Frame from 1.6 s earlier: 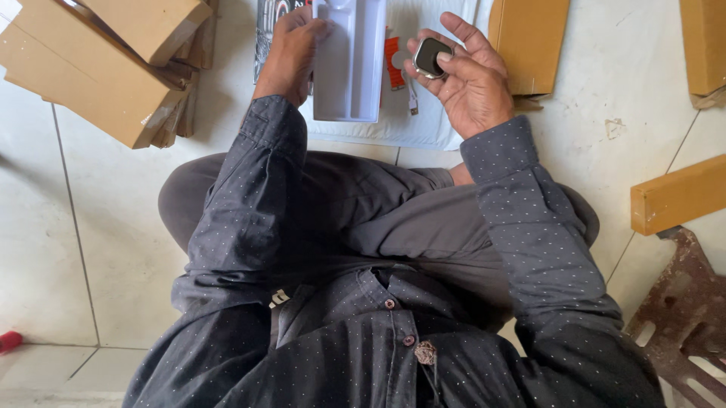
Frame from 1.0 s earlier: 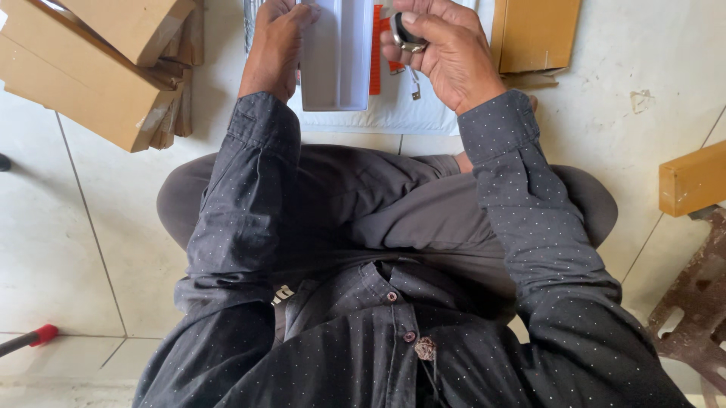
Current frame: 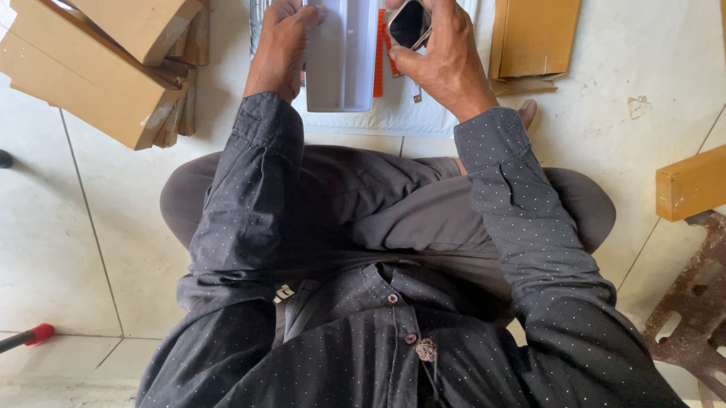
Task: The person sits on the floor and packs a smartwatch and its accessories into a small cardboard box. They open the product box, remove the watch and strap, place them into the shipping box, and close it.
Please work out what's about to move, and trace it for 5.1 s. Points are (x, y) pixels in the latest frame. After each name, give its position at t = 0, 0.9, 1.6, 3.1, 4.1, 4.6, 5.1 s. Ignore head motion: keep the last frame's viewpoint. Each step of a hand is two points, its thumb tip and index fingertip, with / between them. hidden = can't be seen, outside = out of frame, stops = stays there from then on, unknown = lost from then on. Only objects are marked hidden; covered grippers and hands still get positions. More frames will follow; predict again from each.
silver smartwatch body: (410, 24) (458, 24) (432, 33) (446, 31) (457, 31) (487, 33) (430, 34)
right hand: (397, 48)/(404, 2) outside/(448, 11) outside/(419, 10) outside/(421, 1) outside/(438, 32) outside/(466, 47) outside/(414, 28)

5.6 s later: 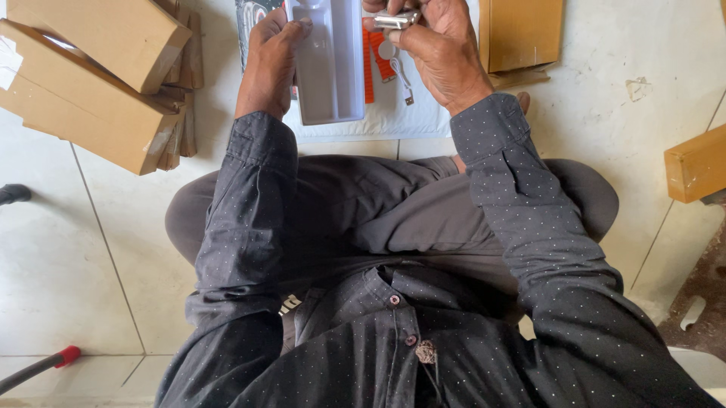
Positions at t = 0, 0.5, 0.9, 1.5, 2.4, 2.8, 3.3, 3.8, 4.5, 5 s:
white plastic box tray: (327, 52) (372, 67) (397, 88) (375, 67) (302, 44) (351, 44) (363, 46) (363, 45) (355, 47) (273, 32)
silver smartwatch body: (396, 19) (404, 25) (385, 34) (353, 11) hidden hidden hidden hidden hidden hidden
white charging cable: (399, 70) hidden hidden hidden hidden (393, 25) (345, 48) (347, 39) (329, 53) (256, 25)
left hand: (301, 23)/(310, 24) (353, 56)/(351, 64) (374, 79)/(381, 69) (349, 58)/(358, 44) outside (311, 19)/(315, 10) (323, 15)/(337, 7) (318, 11)/(337, 4) (333, 36)/(328, 20) (206, 2)/(209, 11)
right hand: (396, 37)/(393, 9) (401, 9)/(396, 7) (396, 16)/(403, 19) (405, 15)/(391, 9) (406, 70)/(418, 67) (406, 16)/(416, 15) (359, 55)/(371, 56) (366, 50)/(372, 55) (374, 28)/(384, 40) (392, 53)/(404, 52)

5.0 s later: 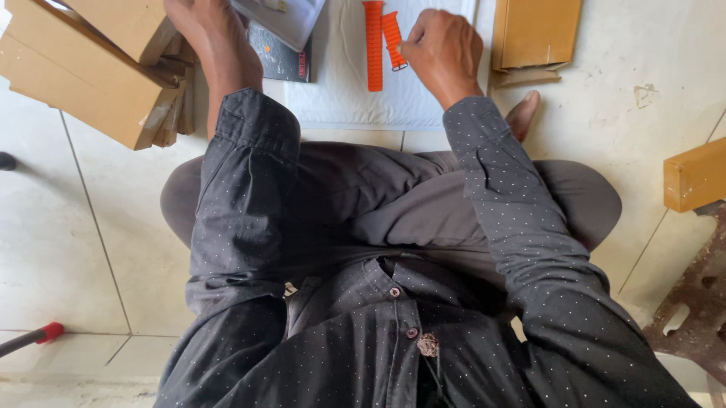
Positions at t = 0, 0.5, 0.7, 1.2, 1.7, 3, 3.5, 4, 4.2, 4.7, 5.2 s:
white plastic box tray: (284, 14) (301, 19) (306, 19) (312, 15) (322, 18) (333, 23) (318, 21) (316, 24) (317, 23) (314, 22) (362, 35)
white charging cable: (270, 5) (283, 10) (287, 9) (291, 12) (302, 22) (315, 27) (298, 20) (297, 22) (297, 21) (297, 27) (344, 41)
long orange watch strap: (373, 46) (373, 46) (373, 46) (371, 42) (417, 5) (350, 11) (337, 8) (337, 11) (337, 12) (331, 11) (389, 55)
short orange buckle strap: (394, 41) (405, 36) (402, 22) (402, 22) (402, 22) (402, 22) (406, 25) (409, 24) (409, 24) (409, 1) (382, 9)
left hand: outside outside outside outside outside outside outside outside/(260, 4) outside/(263, 5) outside (339, 28)/(336, 2)
right hand: (404, 44)/(417, 44) (400, 56)/(427, 53) (378, 52)/(406, 52) (369, 68)/(389, 57) outside (425, 6)/(438, 8) (406, 41)/(426, 38) outside/(449, 3) (426, 13)/(435, 8) (411, 5)/(422, 1) outside/(396, 1)

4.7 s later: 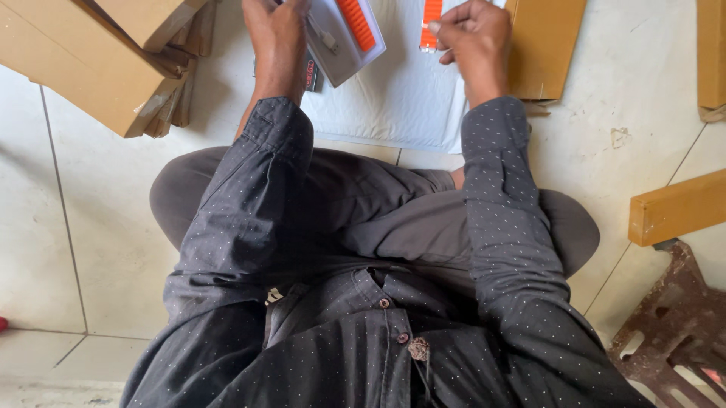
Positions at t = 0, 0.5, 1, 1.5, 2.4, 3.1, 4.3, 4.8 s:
white plastic box tray: (338, 28) (384, 48) (384, 47) (380, 43) (433, 37) (435, 22) (367, 76) (429, 36)
white charging cable: (321, 31) (366, 51) (366, 51) (359, 47) (412, 22) (415, 2) (332, 76) (350, 57)
long orange watch strap: (356, 20) (407, 70) (407, 74) (401, 71) (414, 74) (391, 53) (339, 113) (406, 42)
short orange buckle strap: (431, 23) (409, 27) (400, 34) (394, 29) (453, 39) (442, 36) (371, 83) (451, 33)
black printed ULTRA box lid: hidden hidden hidden hidden (319, 15) (324, 16) hidden (346, 35)
left hand: (304, 0)/outside (364, 38)/(363, 13) (364, 33)/(362, 15) (355, 19)/outside (335, 37)/outside (345, 44)/outside (350, 32)/(343, 25) (352, 58)/(322, 7)
right hand: (433, 26)/(443, 25) (417, 18)/(423, 21) (406, 33)/(422, 38) (405, 17)/(394, 20) (441, 61)/(439, 31) (421, 58)/(421, 39) (353, 114)/(354, 93) (443, 41)/(448, 24)

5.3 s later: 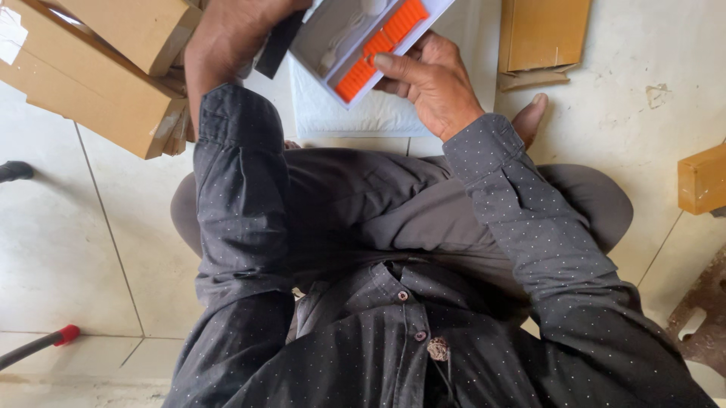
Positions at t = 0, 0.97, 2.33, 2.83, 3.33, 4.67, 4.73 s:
white plastic box tray: (372, 34) (393, 25) (396, 34) (384, 63) (389, 49) (406, 32) (408, 29)
white charging cable: (349, 29) (365, 17) (374, 26) (361, 108) hidden (376, 30) (378, 26)
long orange watch strap: (363, 71) (396, 48) (413, 59) (401, 86) (401, 74) (424, 59) (426, 56)
short orange buckle strap: (397, 28) (420, 13) (424, 20) (391, 28) (408, 21) hidden hidden
black printed ULTRA box lid: (280, 40) (300, 48) (375, 98) (375, 98) (375, 98) (375, 98) (376, 76)
white paper manual: hidden hidden hidden (387, 81) hidden (405, 29) (407, 26)
left hand: outside (336, 14)/(305, 5) unknown
right hand: (384, 60)/(378, 37) (420, 24)/(420, 3) (438, 14)/outside (403, 52)/(396, 49) (410, 30)/(400, 18) (431, 13)/outside (434, 8)/outside

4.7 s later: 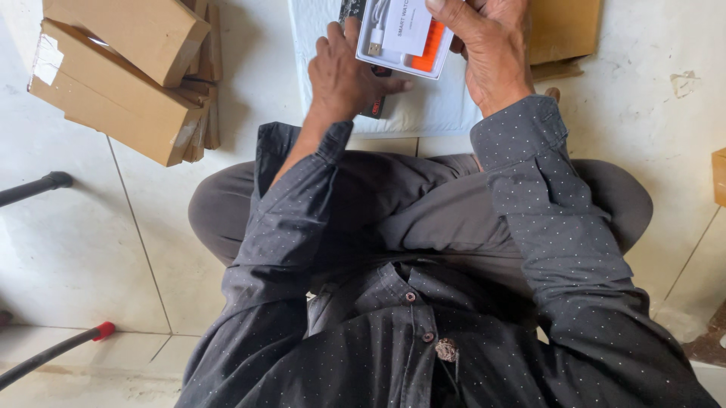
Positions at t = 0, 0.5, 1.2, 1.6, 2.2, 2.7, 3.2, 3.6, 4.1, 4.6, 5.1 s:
white plastic box tray: (408, 26) (412, 21) (408, 36) (417, 36) (427, 11) hidden hidden hidden hidden hidden hidden
long orange watch strap: (428, 52) (429, 49) (412, 62) (417, 60) hidden hidden hidden hidden hidden hidden hidden
black printed ULTRA box lid: (363, 74) (341, 22) (363, 23) (385, 20) outside outside outside (370, 36) (334, 34) (323, 31) outside
white paper manual: (407, 23) (412, 17) (400, 41) (408, 35) hidden hidden hidden hidden hidden hidden hidden
brown cardboard shipping box: (563, 29) (563, 29) (563, 29) (563, 29) (563, 29) (563, 29) (563, 29) (563, 29) (563, 29) (557, 12) (434, 88)
left hand: (398, 88)/(355, 30) (362, 42)/outside (387, 6)/outside (397, 9)/outside (408, 63)/outside (407, 51)/outside outside (361, 12)/(341, 4) (331, 2)/(310, 12) (319, 11)/(283, 11) (400, 79)/outside
right hand: (433, 4)/outside (444, 1)/outside (414, 21)/(420, 2) (426, 11)/outside (429, 12)/outside (439, 6)/(418, 2) outside (417, 13)/outside (510, 5)/outside (518, 24)/outside (459, 130)/(420, 24)

